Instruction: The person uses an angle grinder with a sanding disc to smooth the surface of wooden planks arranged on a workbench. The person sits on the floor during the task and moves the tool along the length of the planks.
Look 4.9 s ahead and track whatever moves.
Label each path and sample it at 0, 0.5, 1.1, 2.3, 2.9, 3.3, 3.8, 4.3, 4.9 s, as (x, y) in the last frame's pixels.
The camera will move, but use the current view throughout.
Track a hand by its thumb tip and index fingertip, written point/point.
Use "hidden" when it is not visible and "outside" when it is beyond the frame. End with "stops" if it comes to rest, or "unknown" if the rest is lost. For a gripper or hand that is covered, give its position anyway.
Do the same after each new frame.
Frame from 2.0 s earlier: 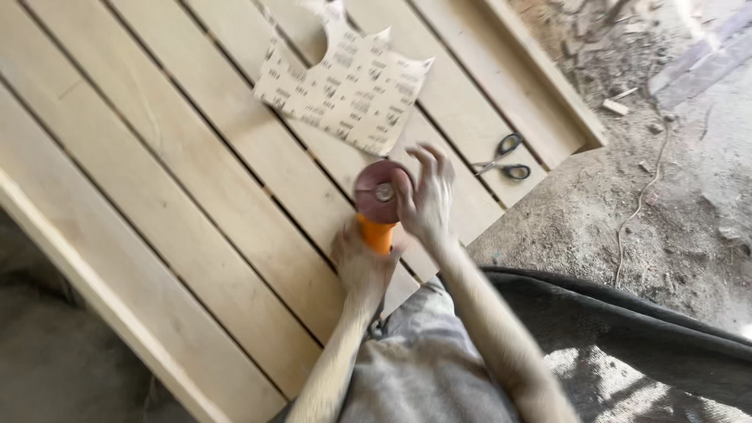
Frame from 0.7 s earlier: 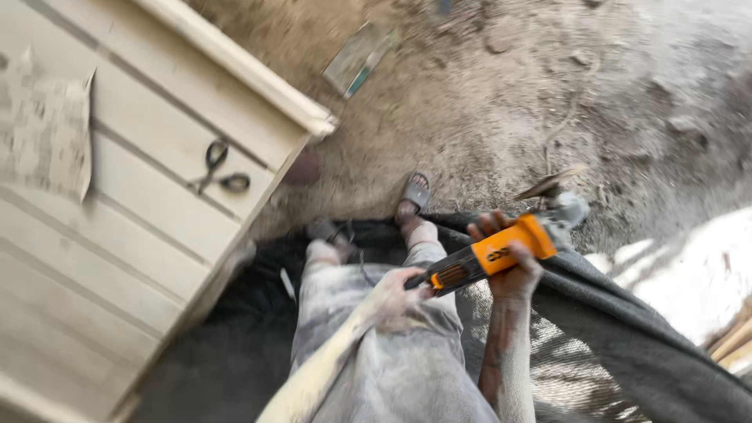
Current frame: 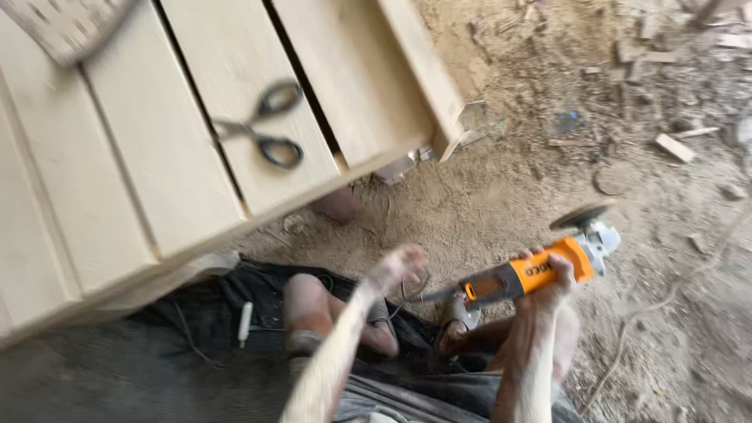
orange angle grinder: (538, 270) (452, 274) (452, 263) (461, 272) (441, 284) (429, 283) stops
maroon sandpaper sheet: (338, 206) (289, 189) (340, 195) (364, 207) (368, 210) (379, 206) stops
left hand: (420, 264)/(425, 246) (327, 209)/(294, 200) (311, 218)/(319, 215) (368, 248)/(350, 252) (382, 229)/(385, 222) (392, 236)/(396, 228) stops
right hand: (551, 251)/(547, 239) (463, 260)/(456, 251) (460, 248)/(453, 235) (464, 255)/(453, 247) (438, 266)/(427, 259) (425, 264)/(417, 259) (422, 265)/(414, 260) stops

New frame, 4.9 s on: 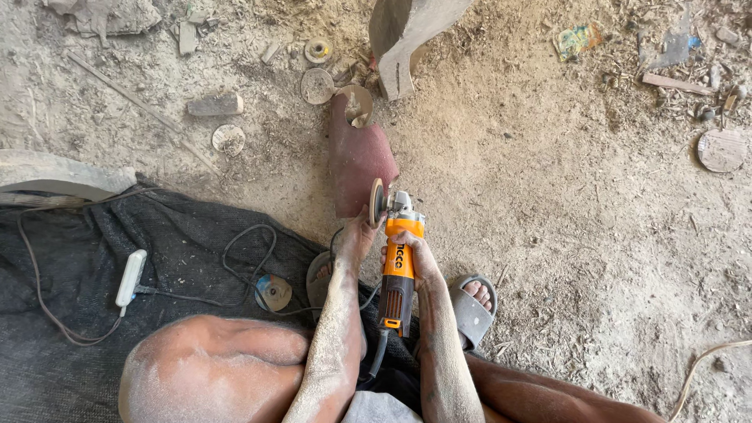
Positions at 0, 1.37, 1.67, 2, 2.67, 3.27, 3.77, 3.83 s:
orange angle grinder: (399, 258) (399, 261) (396, 262) (396, 262) (397, 262) (394, 260) (412, 231) (417, 228)
maroon sandpaper sheet: (358, 162) (358, 164) (359, 164) (359, 164) (359, 163) (363, 163) (364, 172) (363, 181)
left hand: (366, 204)/(374, 197) (360, 200)/(369, 197) (361, 205)/(371, 200) (362, 206)/(370, 200) (361, 200)/(372, 193) (367, 201)/(371, 190) (375, 191)/(389, 201) (384, 199)/(397, 213)
right hand: (395, 240)/(390, 232) (395, 243)/(388, 235) (393, 243)/(387, 234) (392, 243)/(387, 236) (393, 242)/(387, 234) (391, 240)/(385, 232) (411, 212)/(405, 208) (418, 212)/(411, 209)

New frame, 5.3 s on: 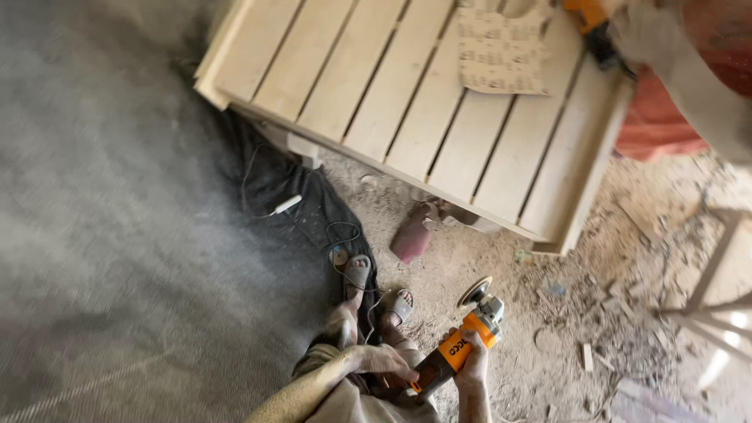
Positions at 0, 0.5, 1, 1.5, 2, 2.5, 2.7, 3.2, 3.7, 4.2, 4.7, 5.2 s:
orange angle grinder: (456, 348) (444, 258) (454, 136) (529, 66) (507, 217) (504, 163) (465, 40) outside outside outside outside outside
left hand: (421, 376)/(415, 382) (418, 317)/(422, 316) (360, 226)/(356, 233) (336, 147)/(338, 146) (366, 157)/(360, 136) (404, 121)/(397, 101) (380, 13)/(384, 7) outside outside outside outside outside
right hand: (463, 332)/(460, 325) (449, 244)/(445, 229) (453, 118)/(446, 109) (527, 39)/(521, 21) (510, 197)/(503, 187) (503, 143)/(499, 131) (463, 14)/(460, 13) outside outside outside outside outside

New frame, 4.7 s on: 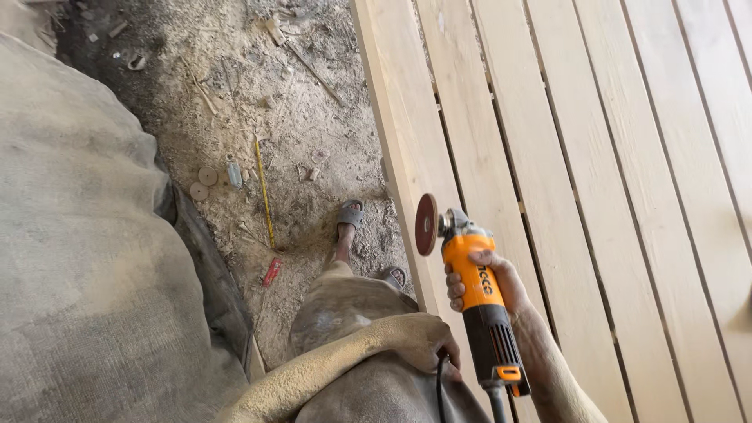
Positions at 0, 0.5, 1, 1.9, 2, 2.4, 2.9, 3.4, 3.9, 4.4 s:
orange angle grinder: (477, 282) (465, 227) (450, 115) (553, 91) (548, 80) (567, 119) (499, 78) outside outside outside
left hand: (455, 378)/(452, 370) (463, 372)/(458, 364) (447, 253)/(447, 269) (432, 207)/(424, 209) (424, 187)/(419, 191) (441, 163)/(451, 169) (459, 95)/(458, 117) outside outside outside
right hand: (473, 257)/(450, 262) (467, 197)/(438, 204) (459, 85)/(429, 91) (575, 59)/(548, 61) (567, 54)/(543, 56) (579, 92)/(567, 93) (482, 68)/(489, 70) outside outside outside

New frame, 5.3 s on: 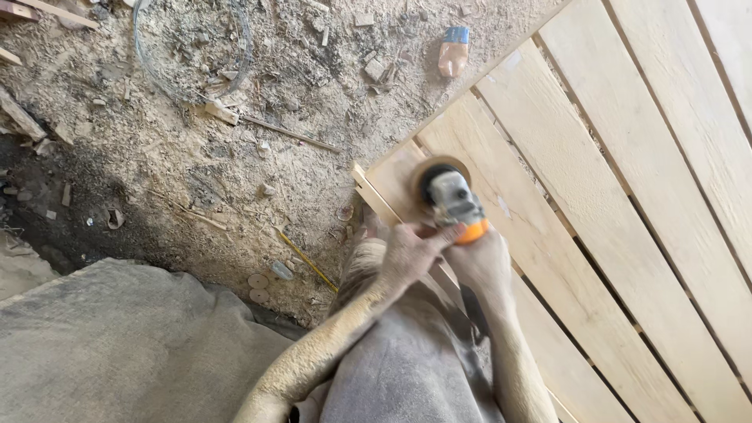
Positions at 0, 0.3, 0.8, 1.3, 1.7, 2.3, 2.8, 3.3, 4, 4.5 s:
orange angle grinder: (465, 227) (454, 232) (427, 211) (453, 246) (430, 217) (495, 271) (501, 265) (562, 344) (491, 286) (479, 270)
left hand: (458, 231)/(446, 245) (447, 238)/(439, 249) (417, 213)/(413, 227) (446, 251)/(439, 263) (418, 223)/(412, 234) (490, 280)/(472, 288) (492, 271)/(477, 273) (562, 351)/(539, 349) (486, 292)/(471, 300) (473, 276)/(463, 283)
right hand: (443, 238)/(458, 236) (430, 245)/(449, 241) (405, 222)/(422, 219) (432, 261)/(448, 251) (414, 231)/(430, 225) (466, 283)/(482, 279) (480, 279)/(492, 271) (534, 348)/(545, 341) (469, 294)/(488, 284) (463, 282)/(478, 277)

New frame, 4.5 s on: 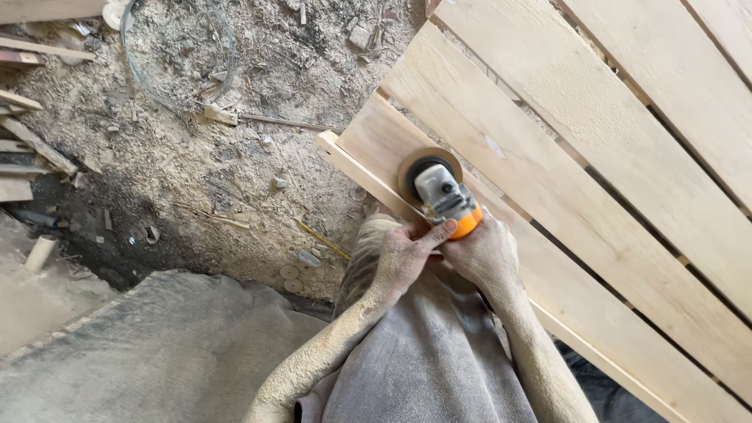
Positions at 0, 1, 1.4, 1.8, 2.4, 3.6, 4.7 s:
orange angle grinder: (458, 219) (528, 273) (494, 241) (564, 298) (524, 250) (498, 197) (626, 315)
left hand: (449, 226)/(446, 236) (522, 283)/(512, 288) (484, 254)/(478, 260) (561, 313)/(547, 313) (515, 261)/(500, 263) (492, 201)/(475, 212) (630, 325)/(595, 327)
right hand: (441, 234)/(461, 226) (506, 285)/(528, 272) (477, 258)/(498, 241) (542, 315)/(560, 298) (510, 267)/(520, 247) (478, 209)/(498, 206) (594, 321)/(607, 314)

